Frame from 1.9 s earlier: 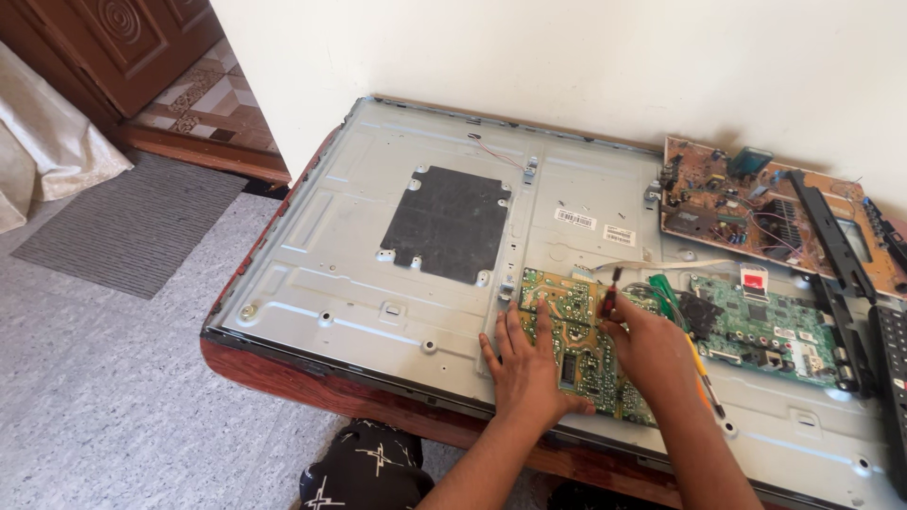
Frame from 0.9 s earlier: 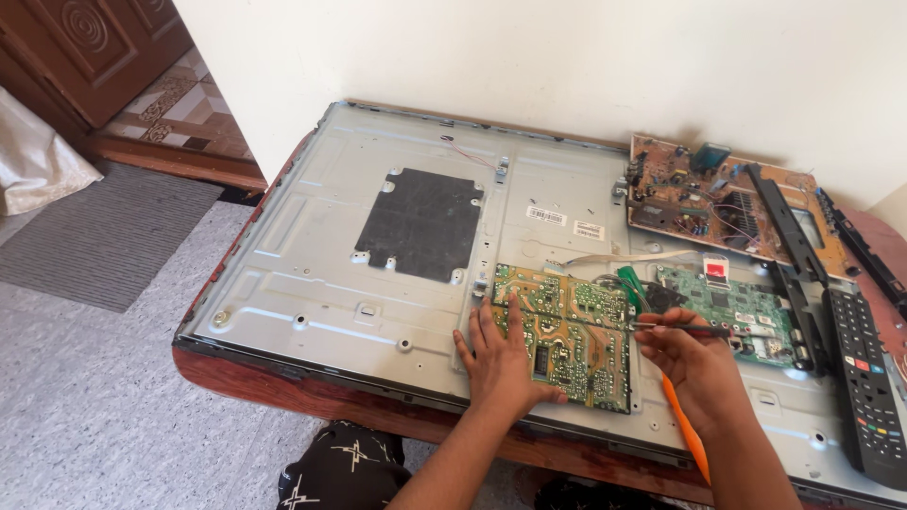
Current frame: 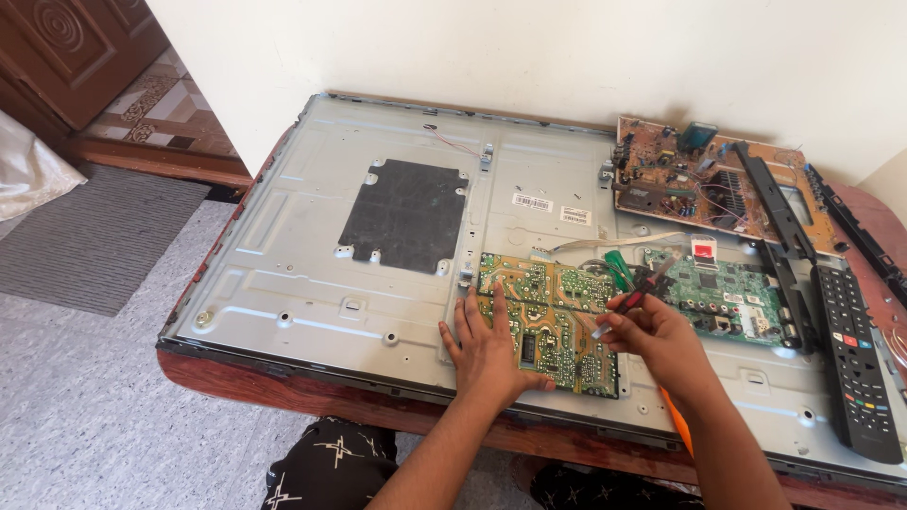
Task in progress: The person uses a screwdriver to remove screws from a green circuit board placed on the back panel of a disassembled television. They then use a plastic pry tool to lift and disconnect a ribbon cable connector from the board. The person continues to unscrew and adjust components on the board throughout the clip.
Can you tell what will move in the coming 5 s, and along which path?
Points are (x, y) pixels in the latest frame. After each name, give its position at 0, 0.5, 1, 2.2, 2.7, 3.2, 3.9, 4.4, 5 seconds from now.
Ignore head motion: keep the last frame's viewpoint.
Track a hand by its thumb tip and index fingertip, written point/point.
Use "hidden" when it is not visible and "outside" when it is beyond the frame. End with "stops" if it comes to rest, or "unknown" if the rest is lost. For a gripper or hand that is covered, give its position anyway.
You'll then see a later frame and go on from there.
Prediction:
small red and black screwdriver: (635, 297) (635, 287) (602, 272) (613, 270) (609, 279) (609, 271) stops
right hand: (614, 318)/(610, 307) (604, 304)/(608, 295) (583, 286)/(589, 280) (592, 289)/(598, 279) (589, 293)/(594, 286) (590, 285)/(595, 281) (589, 291)/(597, 283) (589, 280)/(595, 270) (586, 283)/(591, 275)

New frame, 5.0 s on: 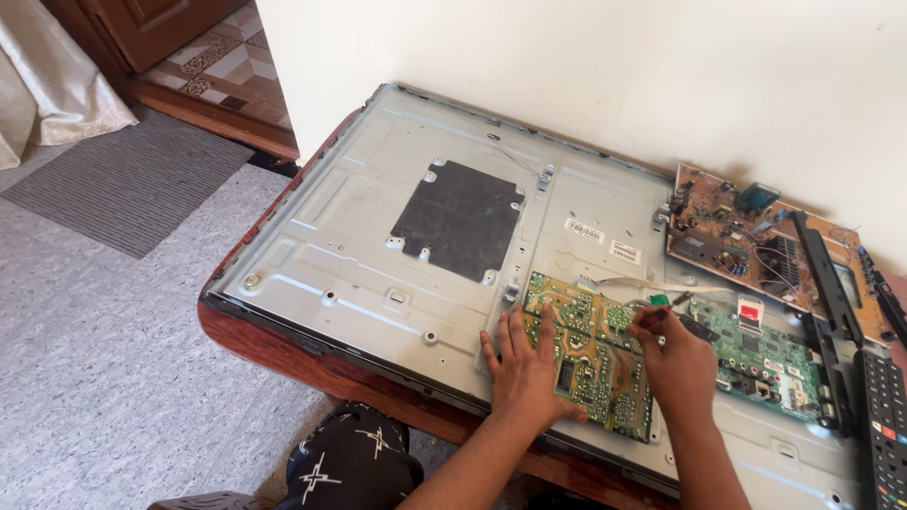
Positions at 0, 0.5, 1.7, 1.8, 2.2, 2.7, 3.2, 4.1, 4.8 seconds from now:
small red and black screwdriver: (662, 313) (656, 314) (765, 425) (767, 425) (751, 415) (732, 403) (715, 392) (727, 424) hidden
orange plastic toothbrush: hidden hidden (727, 416) (728, 414) (695, 387) (678, 396) (672, 375) (667, 407) (636, 434)
right hand: (635, 325)/(642, 319) (628, 333)/(639, 325) (748, 439)/(732, 425) (750, 436)/(726, 417) (723, 419)/(705, 393) (710, 421)/(690, 398) (704, 406)/(694, 390) (702, 433)/(677, 406) (689, 457)/(658, 437)

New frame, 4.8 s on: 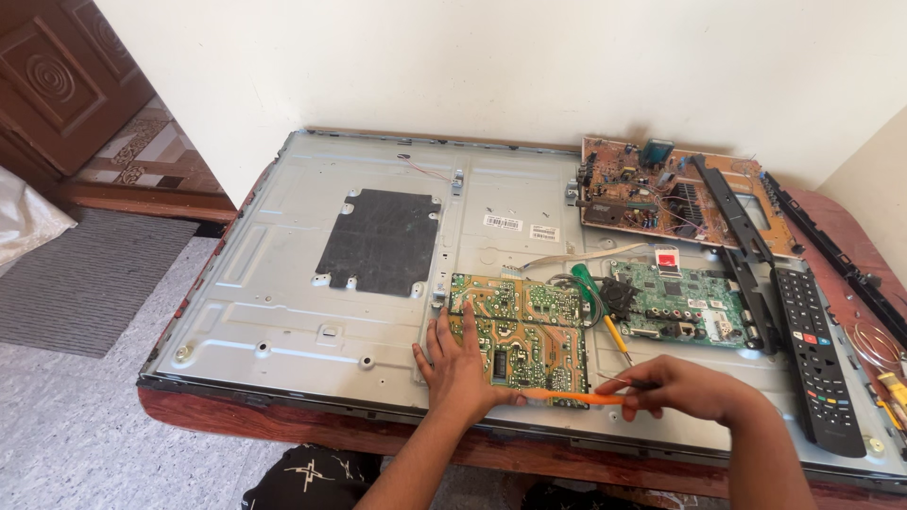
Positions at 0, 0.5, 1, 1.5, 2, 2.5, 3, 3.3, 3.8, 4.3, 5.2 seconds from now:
small red and black screwdriver: hidden hidden hidden (659, 379) (708, 356) (716, 366) (573, 317) (561, 319) (555, 319) (551, 316) (539, 316)
orange plastic toothbrush: (585, 398) (603, 403) (607, 397) (604, 390) (665, 349) (678, 364) (692, 375) stops
right hand: (637, 406)/(609, 396) (658, 409)/(620, 395) (655, 406)/(620, 390) (656, 401)/(618, 383) (703, 368)/(694, 349) (703, 378)/(703, 363) (561, 329)/(557, 329) (546, 343)/(541, 329) (539, 335)/(542, 327) stops

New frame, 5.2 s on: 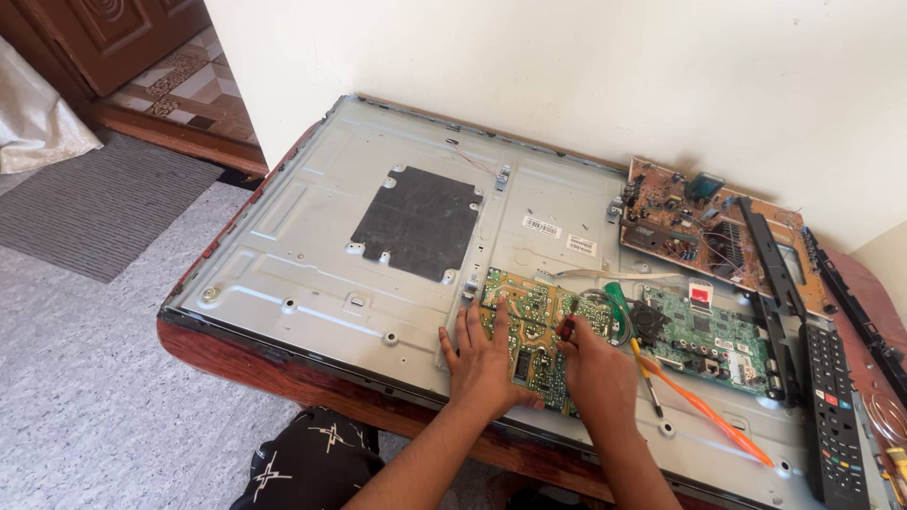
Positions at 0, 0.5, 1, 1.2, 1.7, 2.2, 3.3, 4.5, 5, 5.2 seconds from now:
small red and black screwdriver: (568, 326) (574, 324) (599, 338) (589, 344) (579, 341) (575, 345) (571, 345) (645, 329) (641, 337) (621, 338)
right hand: (563, 342)/(569, 333) (566, 342)/(574, 327) (577, 353)/(583, 345) (573, 357)/(575, 349) (566, 354)/(569, 347) (565, 356)/(570, 348) (562, 356)/(575, 354) (609, 339)/(614, 332) (611, 348)/(622, 333) (603, 343)/(607, 323)

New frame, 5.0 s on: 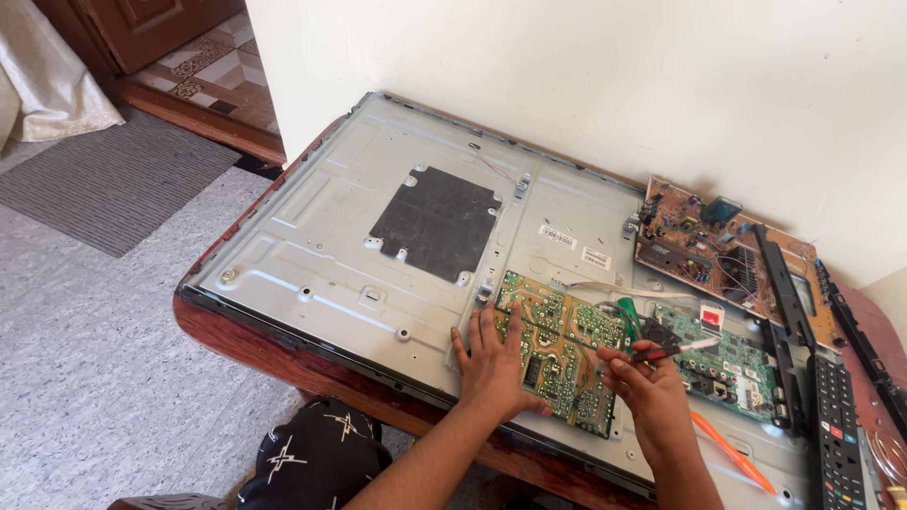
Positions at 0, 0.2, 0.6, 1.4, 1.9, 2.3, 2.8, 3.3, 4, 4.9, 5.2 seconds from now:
small red and black screwdriver: (653, 354) (634, 353) (649, 350) (600, 347) (595, 341) (601, 340) (601, 339) (596, 341) (607, 340) (608, 355) (605, 365)
right hand: (622, 363)/(634, 349) (615, 357)/(620, 338) (616, 348)/(612, 342) (577, 353)/(592, 345) (577, 352)/(591, 346) (579, 350)/(594, 341) (581, 348)/(594, 343) (580, 354)/(594, 350) (591, 350)/(602, 339) (588, 365)/(599, 359) (587, 373)/(599, 362)

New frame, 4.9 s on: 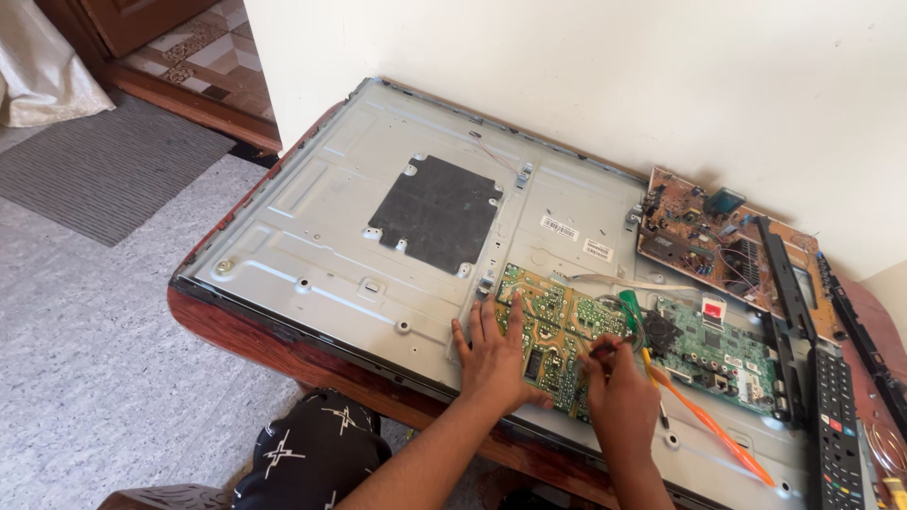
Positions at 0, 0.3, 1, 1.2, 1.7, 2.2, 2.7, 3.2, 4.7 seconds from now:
small red and black screwdriver: (608, 348) (605, 359) (594, 357) (598, 352) (598, 347) (585, 339) stops

